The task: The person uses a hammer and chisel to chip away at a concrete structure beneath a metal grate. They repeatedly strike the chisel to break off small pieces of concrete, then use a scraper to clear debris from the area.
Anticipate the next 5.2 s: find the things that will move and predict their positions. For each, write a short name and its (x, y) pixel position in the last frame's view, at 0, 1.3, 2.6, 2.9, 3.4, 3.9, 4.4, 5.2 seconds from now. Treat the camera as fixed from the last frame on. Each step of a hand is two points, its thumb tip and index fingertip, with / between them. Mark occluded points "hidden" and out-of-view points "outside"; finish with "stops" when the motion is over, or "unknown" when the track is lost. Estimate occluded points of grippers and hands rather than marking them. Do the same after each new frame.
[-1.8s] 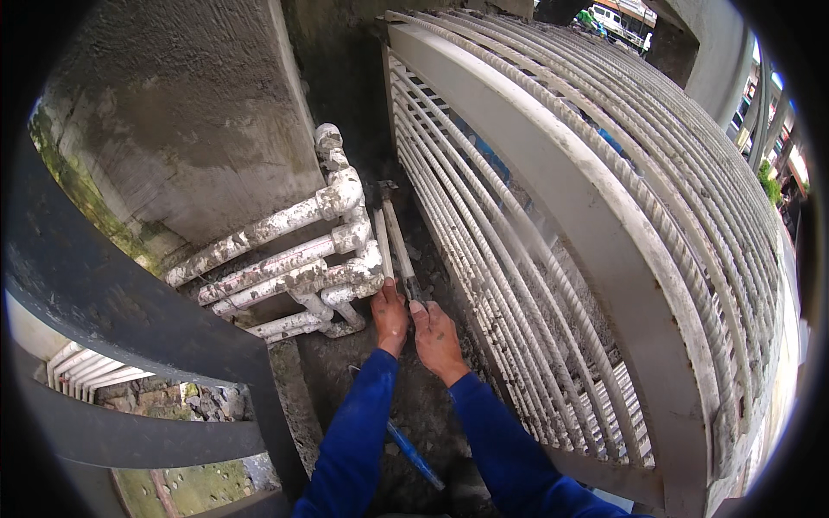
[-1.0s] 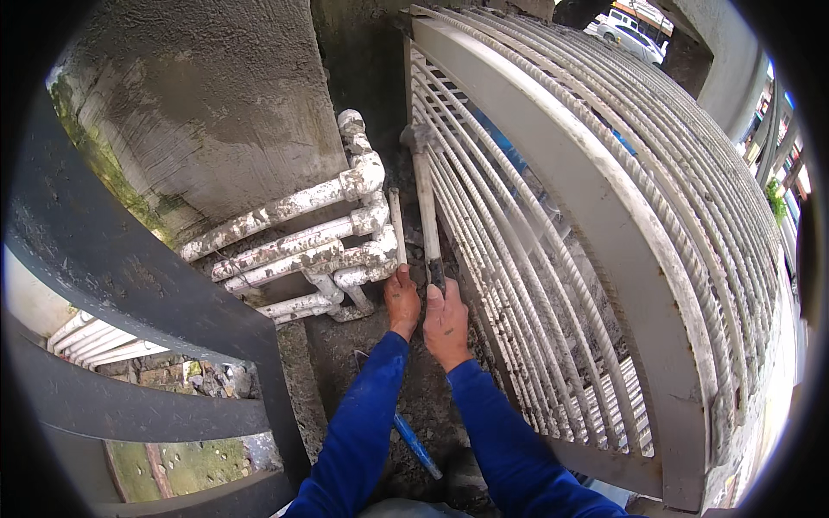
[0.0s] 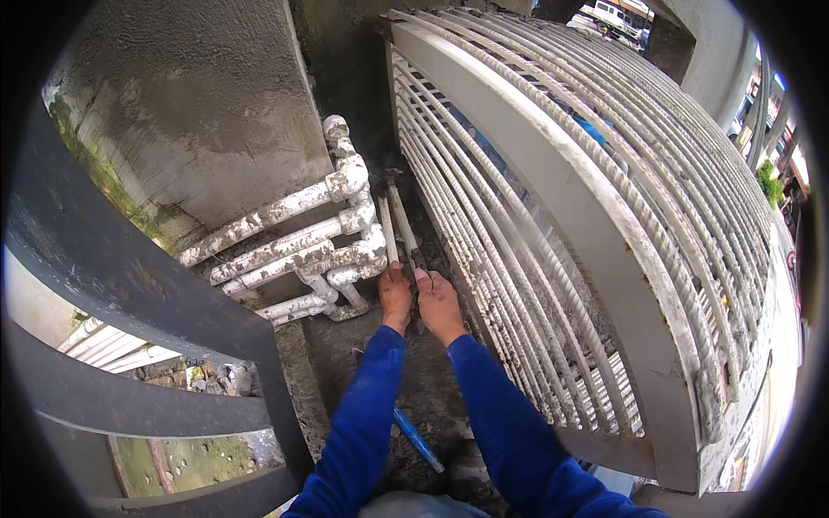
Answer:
claw hammer with black grip: (405, 231) (425, 325) (419, 378) (719, 286) (748, 269) (752, 283) stops
chisel with white pipe handle: (389, 236) (370, 237) (309, 311) hidden (460, 461) (771, 347) (745, 408) (740, 416)
blue-handled trowel scraper: (404, 423) (404, 423) (404, 423) (404, 423) (404, 423) (401, 411) (420, 415) (457, 353)
left hand: (393, 261)/(402, 267) (378, 273)/(370, 279) (338, 380)/(342, 400) unknown
right hand: (422, 270)/(426, 278) (442, 377)/(451, 368) (468, 483)/(471, 452) (725, 471)/(752, 427) unknown

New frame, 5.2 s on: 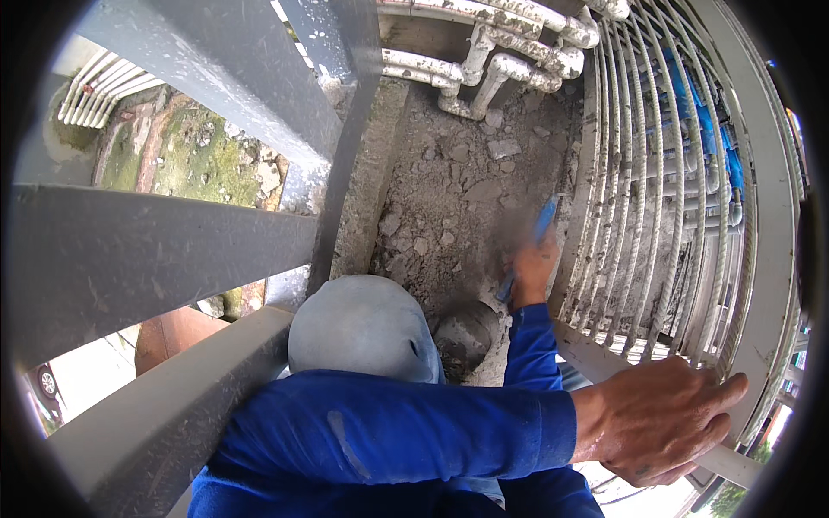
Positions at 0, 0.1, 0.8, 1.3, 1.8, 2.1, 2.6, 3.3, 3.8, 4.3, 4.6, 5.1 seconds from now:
chisel with white pipe handle: (732, 466) (734, 461) (716, 471) (718, 470) (722, 457) (717, 464) (727, 434) (725, 397) (716, 389) (720, 389) (716, 382) (703, 390)
blue-handled trowel scraper: (544, 220) (551, 222) (559, 176) (553, 160) (543, 179) (561, 153) (539, 138) (504, 205) (485, 198) (538, 163) (528, 144) (551, 122)
left hand: (689, 475)/(695, 454) (708, 459)/(708, 436) (684, 455)/(711, 426) (666, 457)/(686, 418) (667, 452)/(687, 410) (663, 455)/(689, 413) (666, 435)/(685, 394) (665, 427)/(667, 393) (660, 414)/(668, 380) (662, 425)/(668, 390) (660, 417)/(662, 380) (663, 418)/(664, 376)
right hand: (530, 225)/(539, 216) (538, 226)/(548, 220) (546, 174)/(553, 175) (539, 162)/(552, 157) (526, 180)/(542, 175) (545, 153)/(556, 151) (525, 144)/(532, 139) (496, 224)/(512, 202) (483, 220)/(498, 195) (525, 170)/(533, 164) (517, 147)/(521, 144) (538, 121)/(549, 121)

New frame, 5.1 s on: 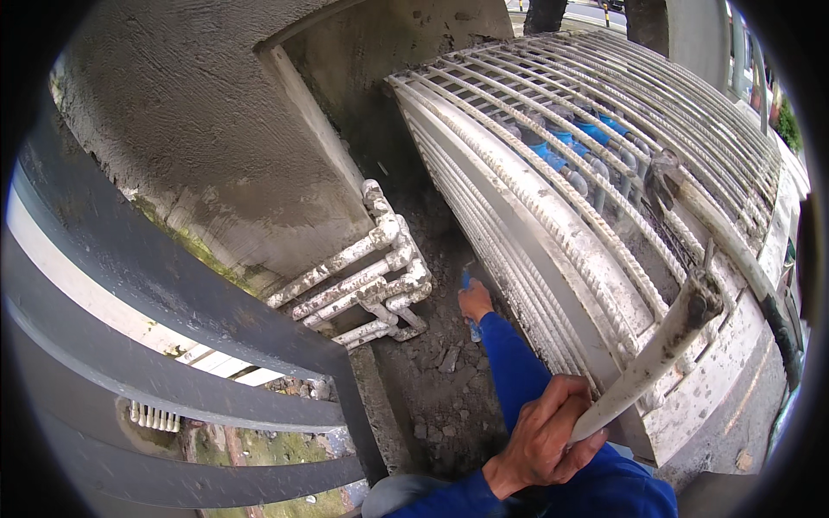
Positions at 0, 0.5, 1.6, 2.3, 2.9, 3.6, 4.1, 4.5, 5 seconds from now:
chisel with white pipe handle: (648, 365) (627, 350) (623, 348) (618, 373) (647, 378) (635, 383) (635, 366) (674, 371) (702, 377)
blue-handled trowel scraper: (466, 281) (464, 351) (473, 369) (431, 361) (448, 325) (441, 304) (443, 306) (476, 308) (507, 369)
left hand: (604, 429)/(594, 399) (598, 422)/(587, 397) (604, 425)/(593, 395) (598, 433)/(582, 408) (609, 433)/(598, 410) (608, 434)/(595, 413) (598, 422)/(586, 402) (621, 433)/(604, 416) (637, 453)/(624, 430)
right hand: (458, 291)/(467, 279) (468, 369)/(470, 351) (483, 386)/(484, 362) (426, 372)/(436, 357) (454, 339)/(457, 321) (439, 310)/(440, 304) (439, 314)/(446, 304) (478, 320)/(482, 304) (505, 384)/(508, 370)

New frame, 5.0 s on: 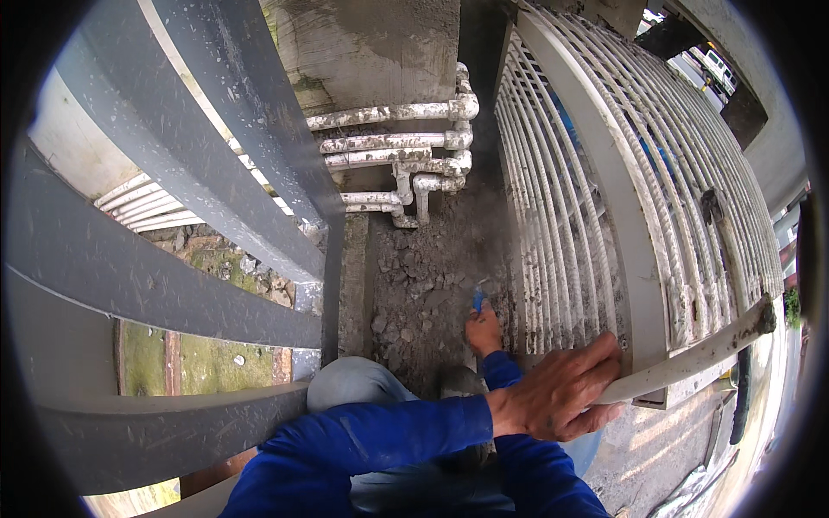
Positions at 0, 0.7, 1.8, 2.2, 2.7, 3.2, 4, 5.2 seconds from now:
chisel with white pipe handle: (686, 364) (677, 372) (685, 374) (683, 369) (692, 369) (687, 363) (677, 376) (683, 385)
blue-handled trowel scraper: (478, 302) (438, 295) (426, 289) (442, 296) (452, 254) (449, 289) (458, 258) (409, 263)
right hand: (471, 314)/(477, 304) (435, 311)/(446, 294) (422, 267)/(416, 271) (438, 300)/(447, 287) (452, 260)/(458, 251) (443, 296)/(446, 288) (456, 266)/(462, 246) (412, 276)/(414, 266)

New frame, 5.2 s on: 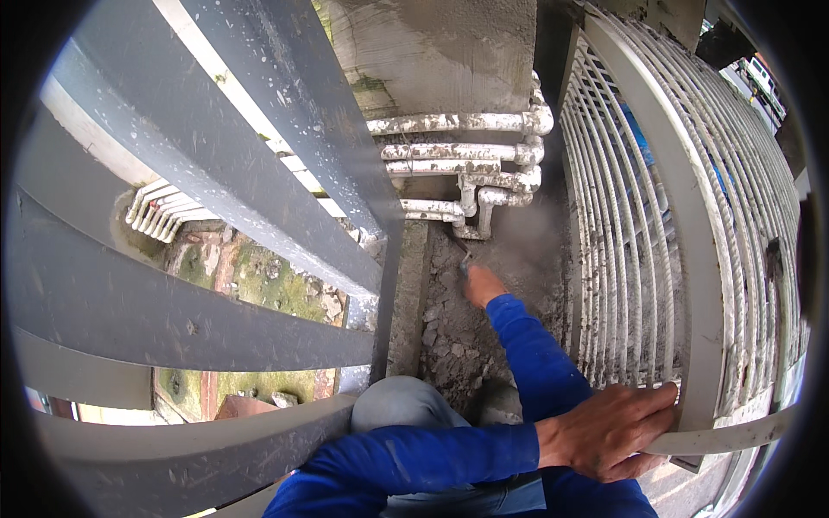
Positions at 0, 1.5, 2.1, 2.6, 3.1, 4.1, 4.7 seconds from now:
chisel with white pipe handle: (719, 439) (726, 394) (728, 383) (729, 391) (729, 378) (361, 108) (356, 168)
blue-handled trowel scraper: (466, 269) (462, 383) (469, 358) (464, 363) (463, 293) (489, 367) (512, 358)
left hand: (654, 458)/(655, 425) (663, 434)/(658, 409) (657, 433)/(652, 403) (657, 430)/(650, 406) (662, 433)/(657, 405) (523, 273)/(520, 270) (463, 249)/(478, 263)
right hand: (469, 283)/(471, 272) (477, 393)/(470, 375) (474, 373)/(472, 348) (478, 372)/(471, 353) (469, 312)/(467, 293) (491, 387)/(495, 356) (506, 372)/(519, 348)

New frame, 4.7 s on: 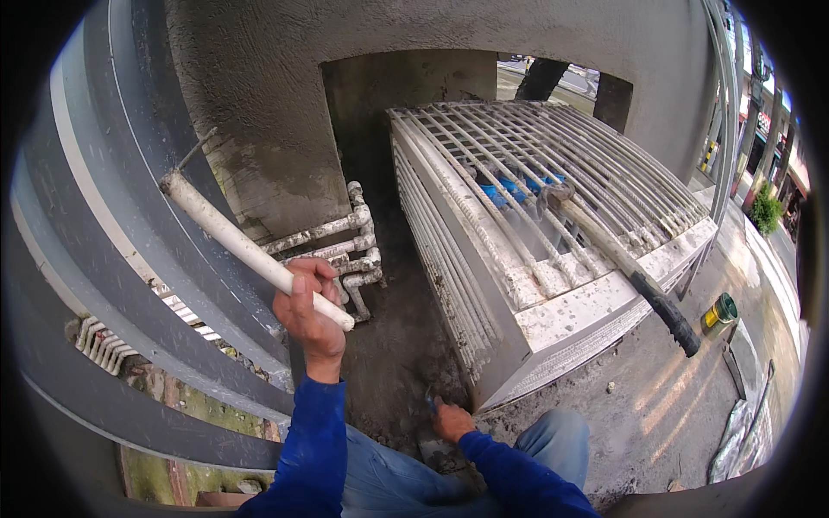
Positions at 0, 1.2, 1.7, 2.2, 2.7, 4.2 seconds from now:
chisel with white pipe handle: (253, 255) (510, 282) (487, 272) (601, 230) (615, 271) (628, 267)
blue-handled trowel scraper: (433, 404) (632, 192) (649, 204) stops
left hand: (295, 277)/(315, 291) (483, 340)/(472, 329) (486, 341)/(477, 318) (551, 306)/(557, 277) (562, 325)/(558, 301) (555, 326)/(558, 303)
right hand: (432, 416)/(435, 395) (637, 206)/(638, 183) (579, 295)/(577, 256) (576, 317)/(565, 298) (598, 318)/(583, 297) (597, 321)/(585, 303)

